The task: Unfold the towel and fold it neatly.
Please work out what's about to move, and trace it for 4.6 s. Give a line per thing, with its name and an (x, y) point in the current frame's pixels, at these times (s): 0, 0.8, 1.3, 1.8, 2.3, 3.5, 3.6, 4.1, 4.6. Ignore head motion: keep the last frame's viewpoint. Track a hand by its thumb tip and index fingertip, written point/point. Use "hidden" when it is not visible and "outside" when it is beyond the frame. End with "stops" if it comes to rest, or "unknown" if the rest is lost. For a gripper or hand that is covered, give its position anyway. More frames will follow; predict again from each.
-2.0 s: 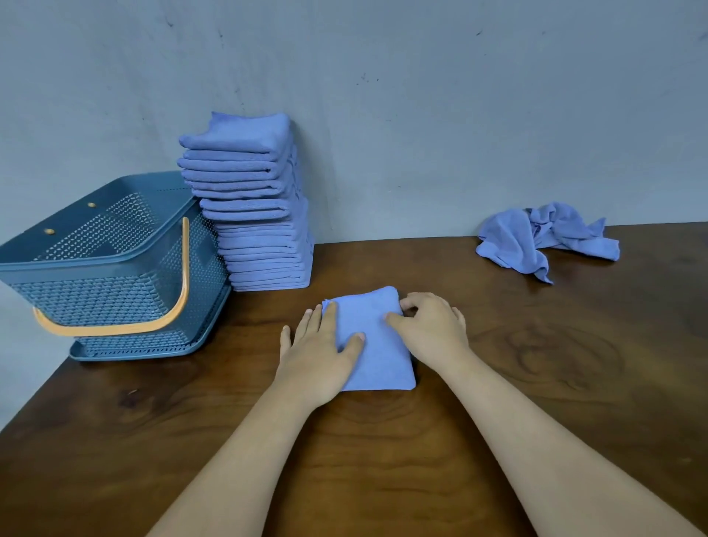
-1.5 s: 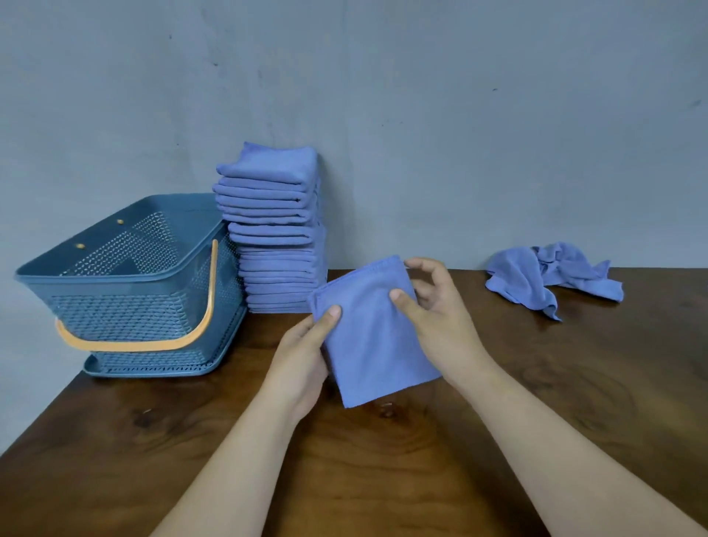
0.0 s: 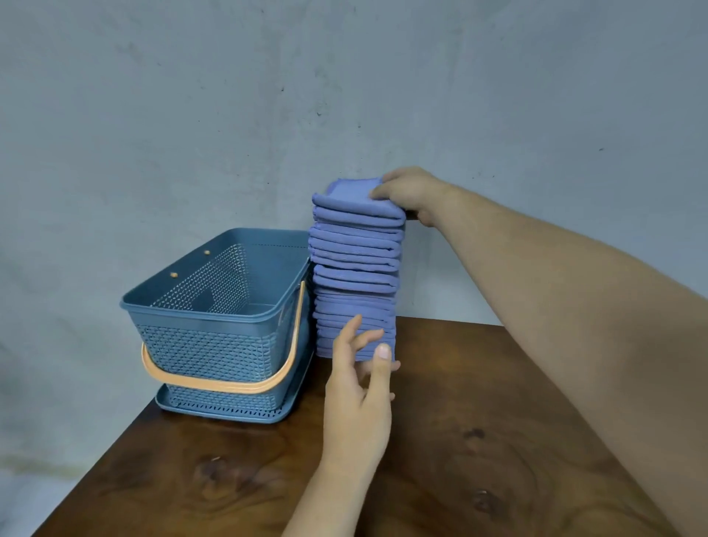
blue towel: hidden (699, 355) (673, 429) outside outside (670, 531) outside outside (616, 536)
left hand: (382, 346)/(358, 314) (479, 444)/(480, 405) (478, 447)/(484, 416) (553, 507)/outside (524, 513)/(537, 478) (468, 483)/(482, 503) (475, 470)/(493, 494) outside (522, 460)/(523, 442)
right hand: (373, 196)/(377, 190) (599, 377)/(601, 354) (555, 509)/(530, 484) (566, 470)/(551, 418) (647, 468)/(632, 447) (680, 424)/(685, 396) (669, 429)/(688, 385) (581, 440)/(571, 407) (609, 421)/(586, 398)

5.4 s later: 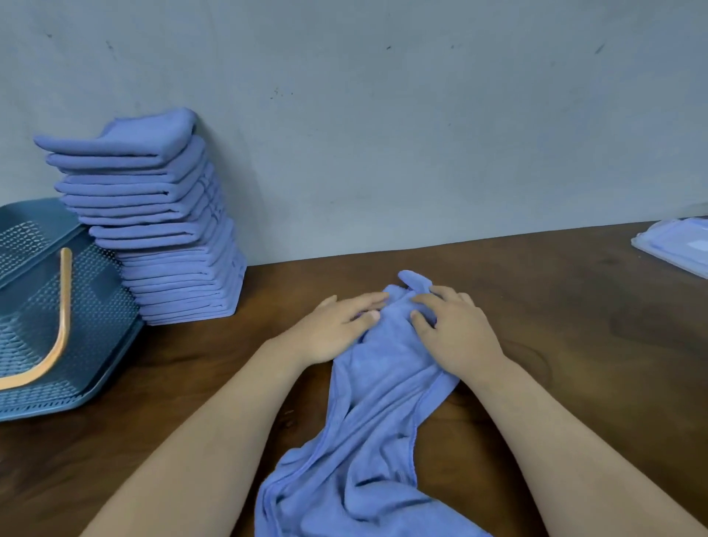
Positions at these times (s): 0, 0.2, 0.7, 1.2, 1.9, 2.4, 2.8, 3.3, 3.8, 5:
blue towel: (374, 415) (375, 397) (361, 391) (360, 412) (360, 454) (372, 441) (377, 468) (368, 355) (368, 374) (375, 418)
left hand: (373, 310)/(386, 295) (349, 301)/(356, 294) (301, 301)/(296, 286) (290, 350)/(293, 340) outside outside/(202, 530) (196, 529)/(209, 528) (257, 295)/(256, 312) (293, 324)/(289, 295) (275, 346)/(284, 328)
right hand: (418, 314)/(413, 299) (432, 303)/(436, 284) (440, 308)/(427, 301) (439, 335)/(433, 325) outside/(458, 525) (592, 469)/(571, 465) (575, 432)/(536, 418) (446, 243)/(447, 280) (417, 309)/(420, 278) (447, 327)/(425, 316)

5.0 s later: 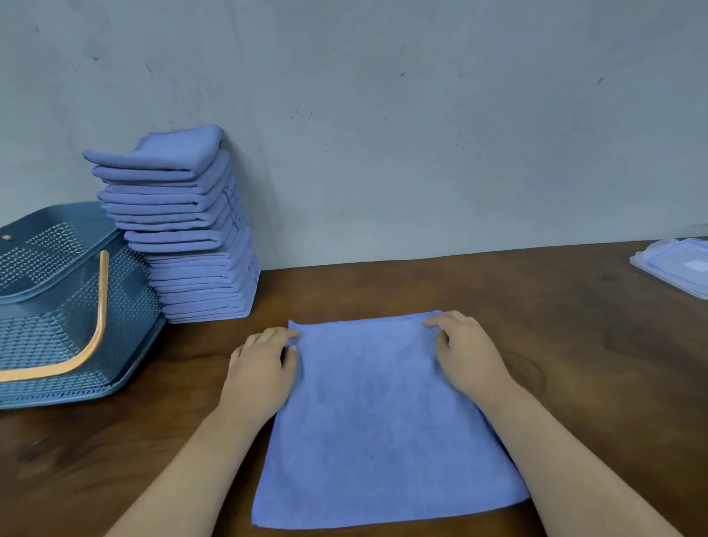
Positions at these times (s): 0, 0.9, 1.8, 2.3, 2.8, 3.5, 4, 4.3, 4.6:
blue towel: (378, 419) (377, 415) (378, 411) (379, 399) (378, 392) (381, 397) (384, 400) (384, 397) (384, 390)
left hand: (288, 347)/(296, 331) (300, 336)/(304, 314) (358, 346)/(357, 325) (363, 347)/(349, 310) (354, 401)/(348, 355) (351, 452)/(355, 393) (399, 501)/(389, 495) (404, 485)/(387, 480) (359, 475)/(363, 462)
right hand: (449, 335)/(428, 324) (423, 340)/(405, 330) (375, 381)/(369, 336) (395, 342)/(393, 307) (400, 407)/(410, 349) (426, 451)/(407, 399) (441, 498)/(418, 493) (439, 477)/(426, 462) (486, 470)/(466, 449)

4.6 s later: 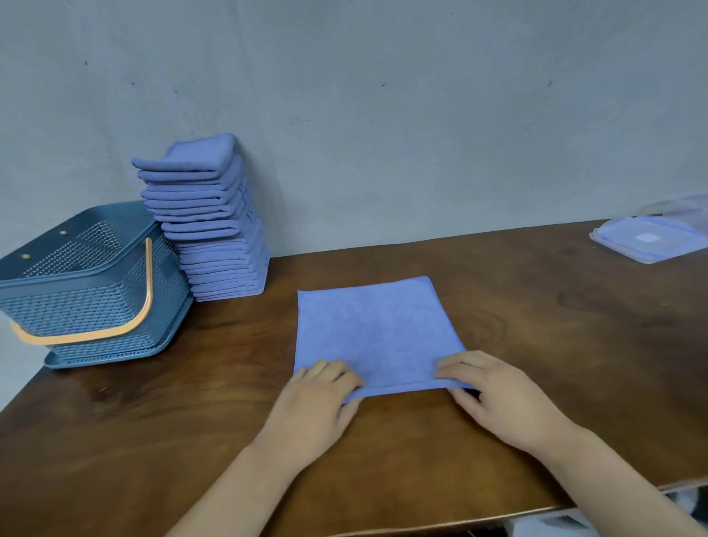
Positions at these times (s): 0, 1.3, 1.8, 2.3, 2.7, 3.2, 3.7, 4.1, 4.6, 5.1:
blue towel: (374, 335) (374, 320) (373, 319) (380, 320) (377, 328) (349, 331) (326, 334) (325, 332) (336, 332) (334, 325)
left hand: (356, 394)/(360, 389) (306, 291)/(303, 297) (307, 299)/(305, 284) (381, 329)/(384, 301) (385, 343)/(384, 311) (289, 319)/(295, 311) (277, 332)/(286, 320) (299, 337)/(302, 323) (310, 318)/(292, 323) (315, 317)/(291, 304)
right hand: (454, 390)/(438, 376) (430, 278)/(430, 274) (428, 284)/(433, 272) (427, 294)/(440, 288) (422, 317)/(414, 306) (379, 291)/(364, 266) (291, 315)/(296, 286) (321, 336)/(324, 315) (339, 318)/(361, 295) (346, 307)/(354, 303)

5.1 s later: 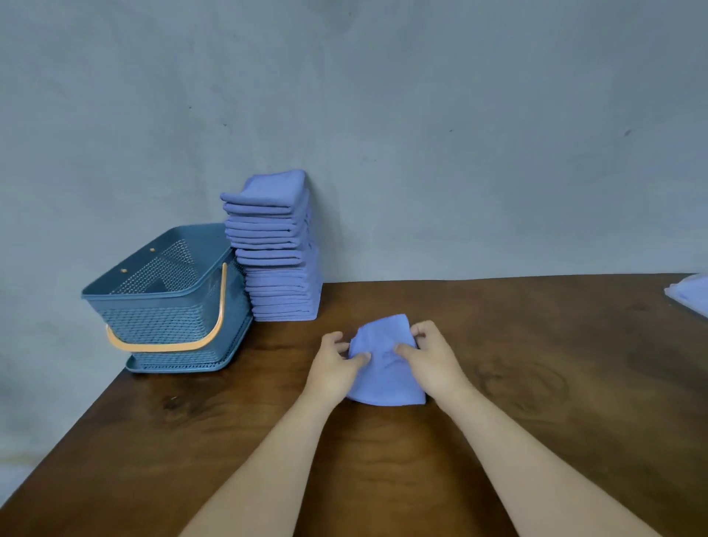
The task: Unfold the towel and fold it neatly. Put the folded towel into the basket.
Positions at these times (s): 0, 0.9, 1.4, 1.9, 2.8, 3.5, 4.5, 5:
blue towel: (385, 361) (256, 144) (234, 181) (257, 178) (257, 178) (263, 181) hidden hidden
teal basket with orange handles: (171, 299) (171, 299) (185, 301) (185, 308) (351, 390) stops
stack of folded blue towels: (268, 223) (268, 223) (268, 223) (268, 223) (268, 223) (266, 220) (246, 177) (300, 102)
left hand: (368, 353)/(344, 336) (218, 129)/(200, 129) (140, 230)/(133, 229) (98, 291)/(113, 296) (211, 308)/(199, 320) (258, 171)/(247, 200) (234, 151)/(252, 187) (199, 140)/(266, 179)
right hand: (400, 347)/(408, 344) (273, 128)/(282, 106) (231, 175)/(220, 171) (211, 283)/(208, 274) (375, 291)/(349, 285) (279, 179)/(309, 227) (252, 161)/(258, 172) (310, 48)/(339, 82)

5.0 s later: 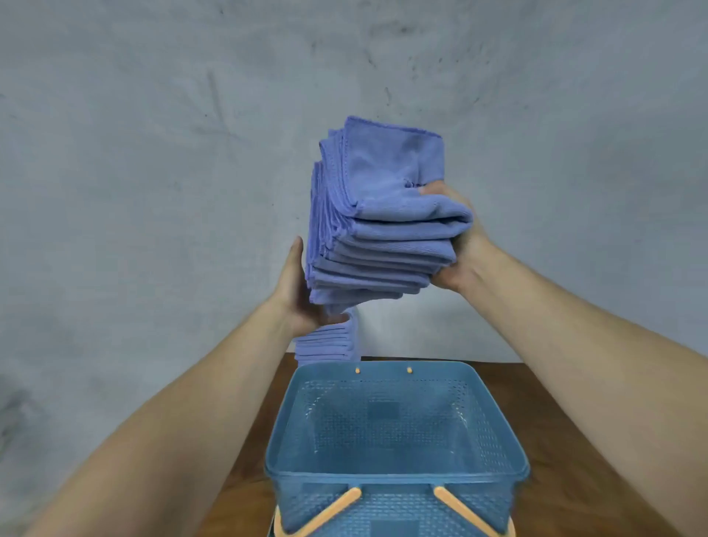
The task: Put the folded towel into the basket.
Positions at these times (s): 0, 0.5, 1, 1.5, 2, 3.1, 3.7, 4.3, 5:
stack of folded blue towels: (382, 216) (400, 300) (410, 305) (367, 396) (340, 441) stops
left hand: (305, 237)/(347, 267) (309, 285)/(340, 319) (303, 285)/(334, 313) (340, 330)/(352, 378) (327, 350)/(316, 334) (358, 401)/(357, 379) (314, 303)/(305, 327) (319, 317)/(318, 346) (316, 324)/(323, 342)
right hand: (404, 190)/(421, 211) (432, 284)/(444, 293) (440, 286)/(428, 292) (387, 378)/(373, 388) (363, 443)/(353, 465) (374, 343)/(378, 371) (342, 304)/(358, 338) (332, 319)/(343, 343) (332, 338)/(332, 338)

